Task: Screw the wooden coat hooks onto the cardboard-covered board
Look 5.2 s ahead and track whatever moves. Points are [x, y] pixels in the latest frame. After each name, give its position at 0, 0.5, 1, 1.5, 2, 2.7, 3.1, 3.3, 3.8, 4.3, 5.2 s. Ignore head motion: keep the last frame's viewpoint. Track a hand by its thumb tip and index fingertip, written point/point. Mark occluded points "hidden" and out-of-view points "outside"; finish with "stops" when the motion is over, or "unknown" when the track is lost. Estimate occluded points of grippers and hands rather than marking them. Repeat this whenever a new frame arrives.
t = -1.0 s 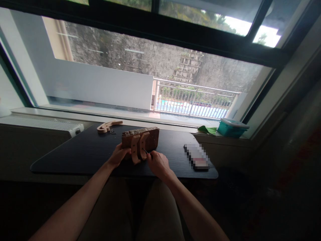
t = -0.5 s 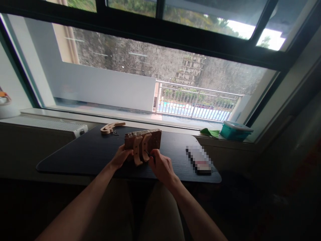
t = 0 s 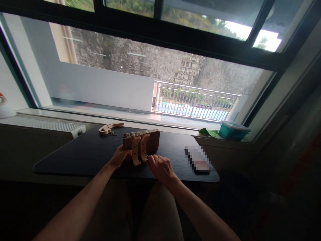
right hand: [149, 161]/[150, 163] [156, 154]/[154, 158] [149, 161]/[150, 163] [151, 159]/[152, 160] [151, 157]/[152, 158] [150, 160]/[150, 161] [149, 157]/[151, 159] [150, 164]/[152, 154] [153, 161]/[151, 160] [153, 161]/[154, 156] [152, 161]/[152, 157]

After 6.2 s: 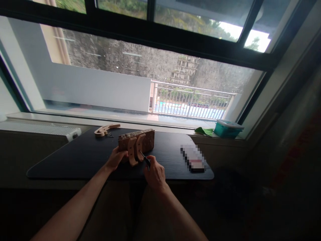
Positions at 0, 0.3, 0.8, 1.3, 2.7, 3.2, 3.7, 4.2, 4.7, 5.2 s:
right hand: [147, 165]/[147, 158] [149, 161]/[147, 159] [149, 158]/[150, 160] [147, 159]/[148, 159] [151, 158]/[149, 158] [149, 157]/[148, 162] [146, 160]/[145, 161] [149, 159]/[150, 154] [152, 158]/[151, 160] [149, 159]/[147, 158]

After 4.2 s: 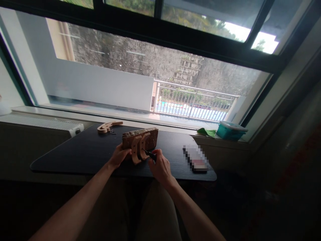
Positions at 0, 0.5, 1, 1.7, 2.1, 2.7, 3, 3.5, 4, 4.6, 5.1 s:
cardboard-covered board with wooden hooks: [140, 141] [141, 141] [140, 141] [141, 141] [140, 140] [143, 155] [144, 153] [149, 158] [142, 168] [146, 164] [154, 152]
black-handled screwdriver: [152, 155] [152, 155] [149, 154] [152, 156] [152, 153] [153, 140] [152, 136] [151, 138] [145, 139] [146, 137] [152, 128]
left hand: [131, 151]/[130, 150] [131, 151]/[130, 150] [131, 150]/[130, 150] [131, 151]/[130, 150] [131, 150]/[130, 150] [136, 142]/[135, 140] [126, 142]/[126, 137] [138, 150]/[138, 143] [138, 154]/[140, 149] [141, 149]/[142, 146] [148, 141]/[147, 139]
right hand: [152, 157]/[153, 152] [155, 156]/[154, 159] [152, 157]/[150, 157] [153, 160]/[152, 155] [154, 154]/[153, 156] [147, 140]/[150, 141] [147, 137]/[148, 138] [147, 139]/[150, 141] [141, 140]/[144, 141] [142, 138]/[144, 138] [151, 128]/[152, 130]

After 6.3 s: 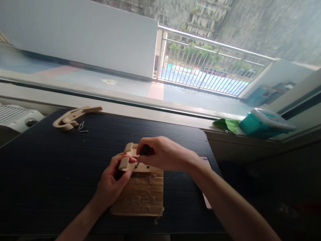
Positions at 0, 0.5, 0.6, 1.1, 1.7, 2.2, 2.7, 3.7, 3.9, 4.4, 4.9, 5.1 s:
cardboard-covered board with wooden hooks: [139, 185] [138, 189] stops
black-handled screwdriver: [144, 151] [129, 160] [130, 160] [122, 159] [124, 167] [126, 166] [124, 164] [129, 164] [130, 163] [126, 165] [128, 162] [127, 166]
left hand: [130, 168]/[130, 159] [127, 171]/[127, 160] [127, 171]/[128, 160] [125, 172]/[126, 158] [128, 172]/[128, 160] stops
right hand: [137, 157]/[138, 157] [130, 163]/[131, 169] [132, 161]/[134, 165] [123, 166]/[129, 169] [128, 167]/[128, 168] [127, 161]/[132, 165] [128, 164]/[126, 164] [132, 162]/[135, 166] [131, 164]/[138, 164] [128, 164]/[133, 170] [128, 165]/[135, 163] [128, 166]/[131, 169]

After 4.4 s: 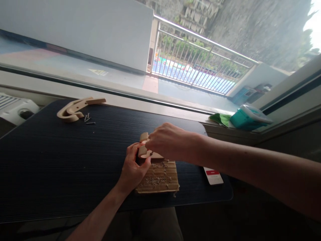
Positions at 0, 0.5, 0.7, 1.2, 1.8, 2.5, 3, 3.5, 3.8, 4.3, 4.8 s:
black-handled screwdriver: [152, 149] [153, 147] [153, 150] [152, 145] [153, 149] [152, 150] [154, 148] [153, 150] [154, 148] [152, 151] [162, 147]
right hand: [155, 147]/[158, 153] [154, 149]/[157, 148] [155, 149]/[156, 153] [152, 147]/[154, 147] [154, 150]/[155, 153] [156, 149]/[156, 151] [155, 149]/[157, 148] [156, 148]/[158, 153] [155, 149]/[158, 150] [156, 149]/[157, 153] [161, 147]/[168, 148]

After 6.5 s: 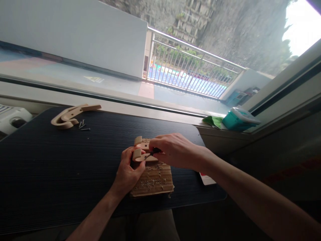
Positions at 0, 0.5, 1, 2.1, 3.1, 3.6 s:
black-handled screwdriver: [154, 151] [146, 151] [147, 148] [145, 152] [146, 152] [148, 152]
right hand: [156, 151]/[154, 153] [150, 152]/[149, 157] [149, 150]/[148, 153] [148, 152]/[146, 155] [150, 149]/[152, 155] [149, 151]/[148, 152]

